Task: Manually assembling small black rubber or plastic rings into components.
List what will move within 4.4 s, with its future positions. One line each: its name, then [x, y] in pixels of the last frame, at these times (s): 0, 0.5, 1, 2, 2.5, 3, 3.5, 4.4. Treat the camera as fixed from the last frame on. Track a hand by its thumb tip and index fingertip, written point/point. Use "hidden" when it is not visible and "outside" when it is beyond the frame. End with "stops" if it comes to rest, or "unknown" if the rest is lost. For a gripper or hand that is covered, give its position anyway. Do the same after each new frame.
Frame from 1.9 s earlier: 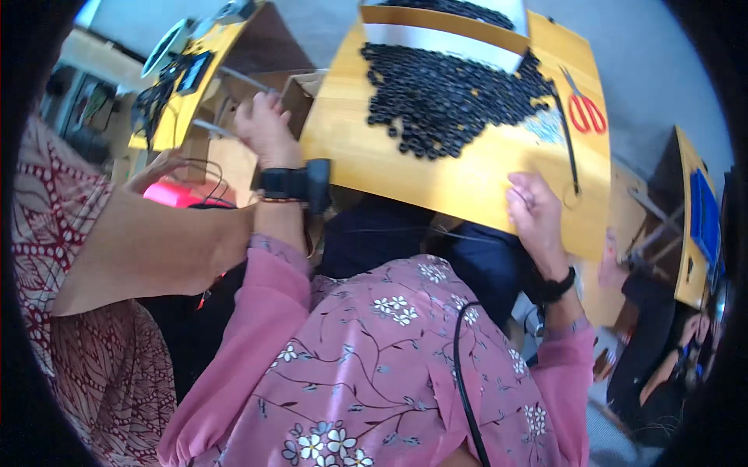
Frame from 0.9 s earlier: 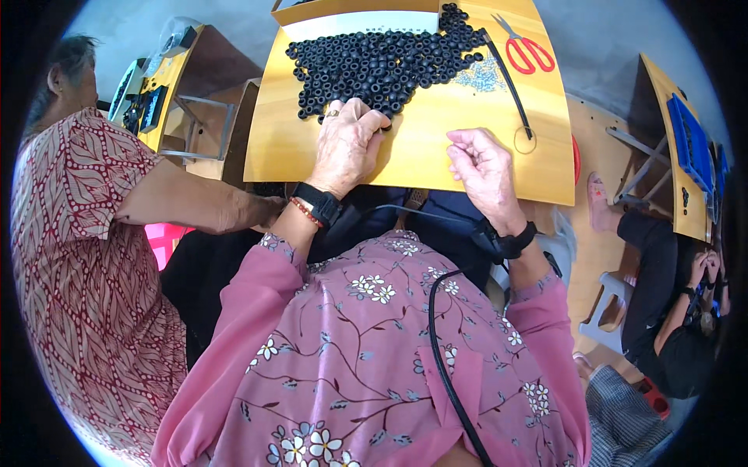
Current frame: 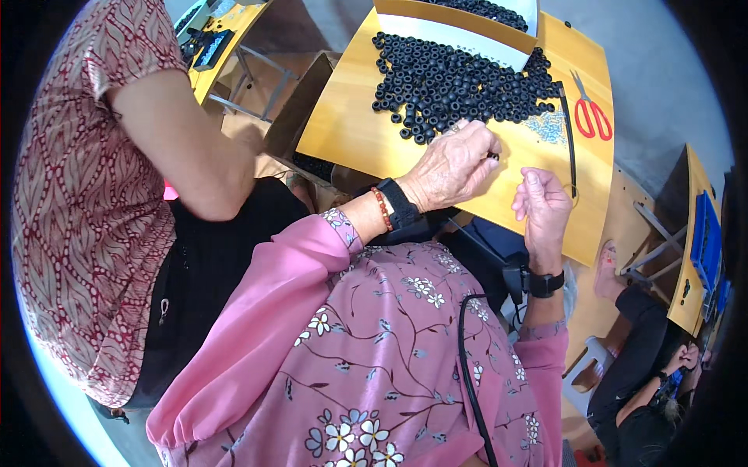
small black ring: [493, 155] [495, 164] [496, 168] [492, 169] [492, 178] [492, 182] [494, 176] [497, 165]
left hand: [491, 164]/[494, 153] [494, 171]/[500, 161] [494, 177]/[497, 165] [495, 173]/[498, 167] [487, 181]/[496, 177] [488, 188]/[495, 182] [490, 182]/[496, 177] [497, 172]/[498, 161]
right hand: [529, 177]/[522, 173] [528, 173]/[523, 161] [508, 173]/[507, 172] [508, 180]/[504, 164] [522, 130]/[519, 119] [513, 130]/[509, 127] [512, 129]/[509, 123] [513, 167]/[512, 169]

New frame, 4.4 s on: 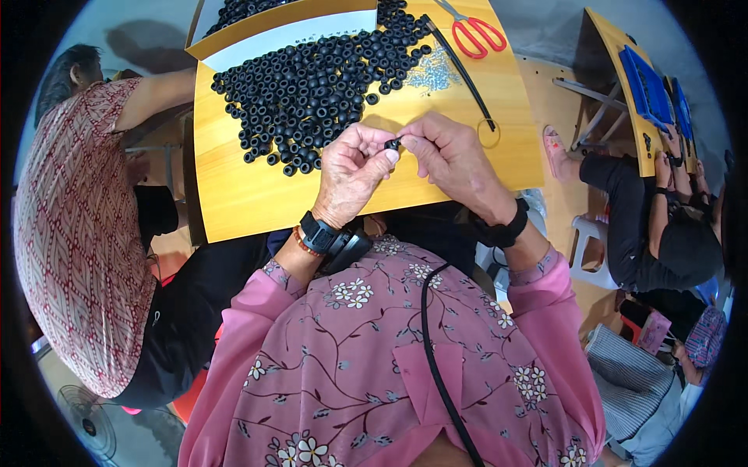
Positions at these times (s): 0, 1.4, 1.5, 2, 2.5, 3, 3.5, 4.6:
left hand: [395, 153]/[391, 141] [397, 157]/[391, 146] [397, 157]/[392, 145] [393, 154]/[391, 142] [394, 156]/[389, 143] [395, 155]/[391, 148] [396, 156]/[391, 151] [382, 145]/[383, 140]
right hand: [407, 142]/[408, 142] [408, 144]/[410, 146] [409, 145]/[411, 145] [407, 143]/[409, 142] [412, 149]/[409, 142] [415, 160]/[412, 151] [407, 147]/[407, 151] [386, 167]/[395, 143]

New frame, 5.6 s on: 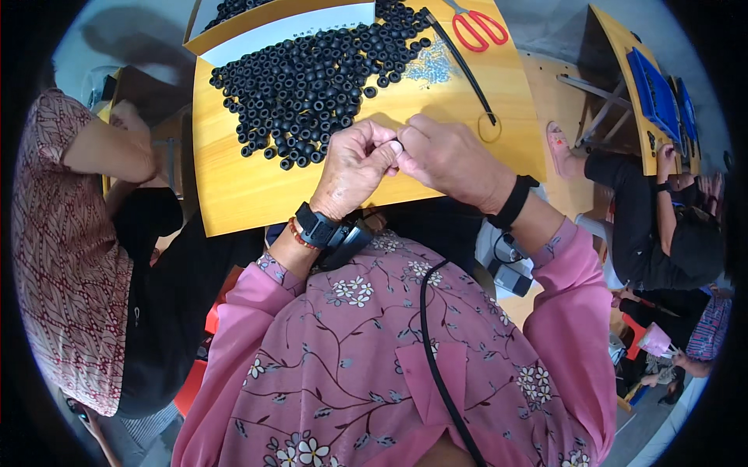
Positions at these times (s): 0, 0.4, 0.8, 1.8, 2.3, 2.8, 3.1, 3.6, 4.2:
left hand: [396, 144]/[397, 145] [396, 143]/[398, 145] [395, 140]/[400, 143] [395, 134]/[400, 142] [398, 135]/[404, 148] [391, 133]/[398, 134] [392, 149]/[393, 139] [170, 159]/[169, 159] [233, 118]/[226, 111]
right hand: [404, 161]/[413, 147] [401, 159]/[409, 146] [402, 154]/[413, 142] [401, 152]/[408, 136] [406, 155]/[422, 142] [396, 153]/[406, 136] [420, 162]/[423, 143] [411, 159]/[412, 151] [421, 99]/[422, 100]

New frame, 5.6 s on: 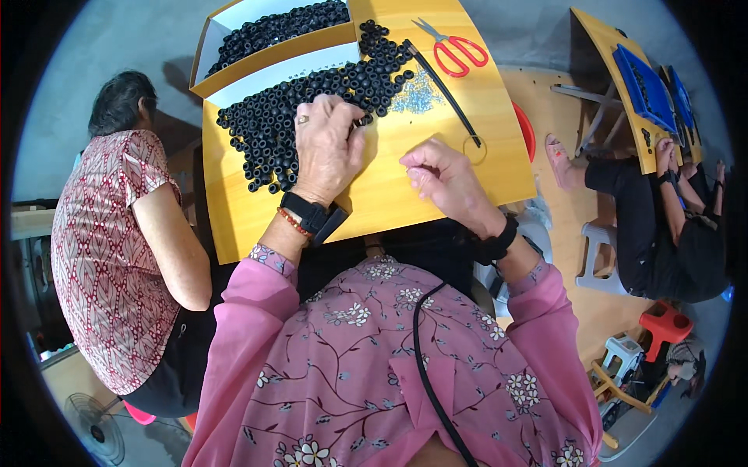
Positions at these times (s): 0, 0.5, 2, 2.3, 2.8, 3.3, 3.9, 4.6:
small black ring: hidden [360, 164] [353, 169] [354, 174] [362, 183] [361, 180] [360, 179] [355, 176]
tiny black plug insert: hidden hidden hidden hidden hidden hidden [379, 135] [371, 161]
left hand: [355, 132]/[356, 115] [347, 164]/[359, 152] [341, 164]/[350, 163] [348, 174]/[354, 168] [358, 184]/[359, 180] [356, 182]/[359, 178] [354, 179]/[357, 175] [349, 178]/[353, 169]
right hand: [412, 172]/[410, 168] [383, 158]/[375, 150] [364, 175]/[362, 170] [367, 173]/[363, 167] [381, 104]/[380, 100] [376, 106]/[383, 99] [384, 130]/[385, 126] [378, 164]/[372, 157]

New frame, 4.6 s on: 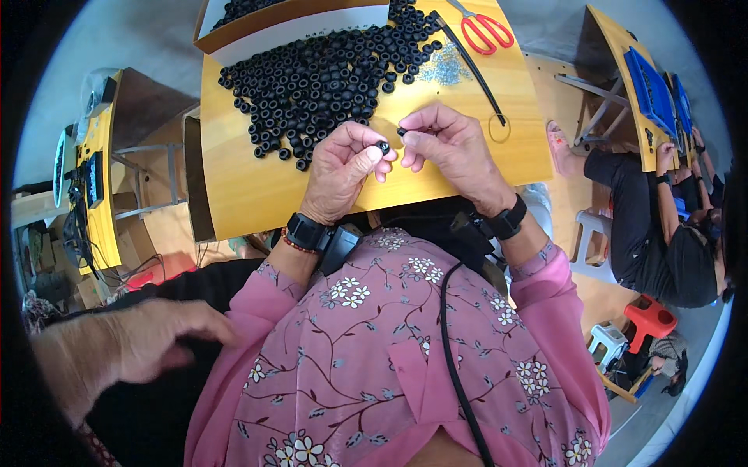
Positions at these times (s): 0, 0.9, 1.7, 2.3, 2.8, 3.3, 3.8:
tiny black plug insert: [401, 132] [391, 144] hidden hidden hidden hidden hidden
left hand: [376, 149]/[379, 140] [380, 148]/[381, 140] [387, 149]/[389, 146] [379, 146]/[383, 146] [385, 146]/[390, 150] [387, 149]/[394, 149] [383, 145]/[388, 147]
right hand: [410, 135]/[402, 128] [402, 143]/[396, 142] [401, 144]/[396, 142] [389, 169]/[389, 143] [389, 172]/[401, 155] [391, 170]/[395, 149] [387, 166]/[390, 139]

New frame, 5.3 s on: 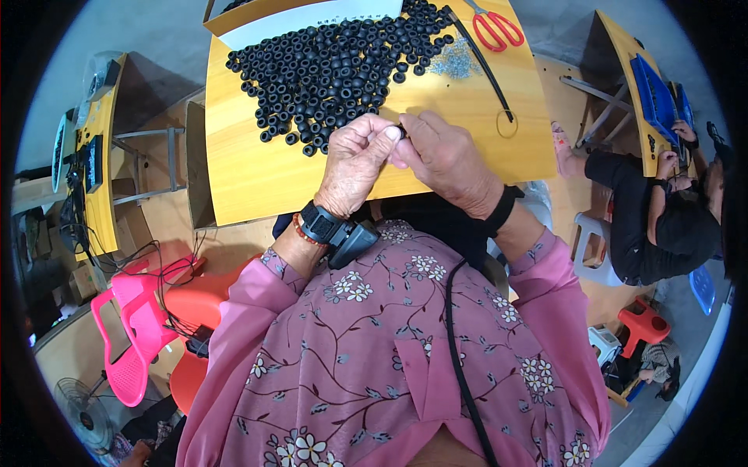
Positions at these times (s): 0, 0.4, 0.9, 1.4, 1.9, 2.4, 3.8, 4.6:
small black ring: [401, 131] [405, 130] [404, 130] [403, 129] [407, 130] [409, 134] [172, 174] hidden
left hand: [394, 131]/[400, 138] [400, 130]/[403, 137] [400, 132]/[402, 136] [397, 134]/[398, 136] [400, 130]/[402, 138] [408, 137]/[406, 144] [175, 174]/[170, 173] [188, 169]/[189, 164]
right hand: [404, 149]/[406, 127] [409, 151]/[412, 129] [404, 153]/[409, 124] [397, 158]/[408, 133] [405, 150]/[423, 139] [413, 152]/[424, 145] [403, 65]/[397, 55] [403, 60]/[403, 53]

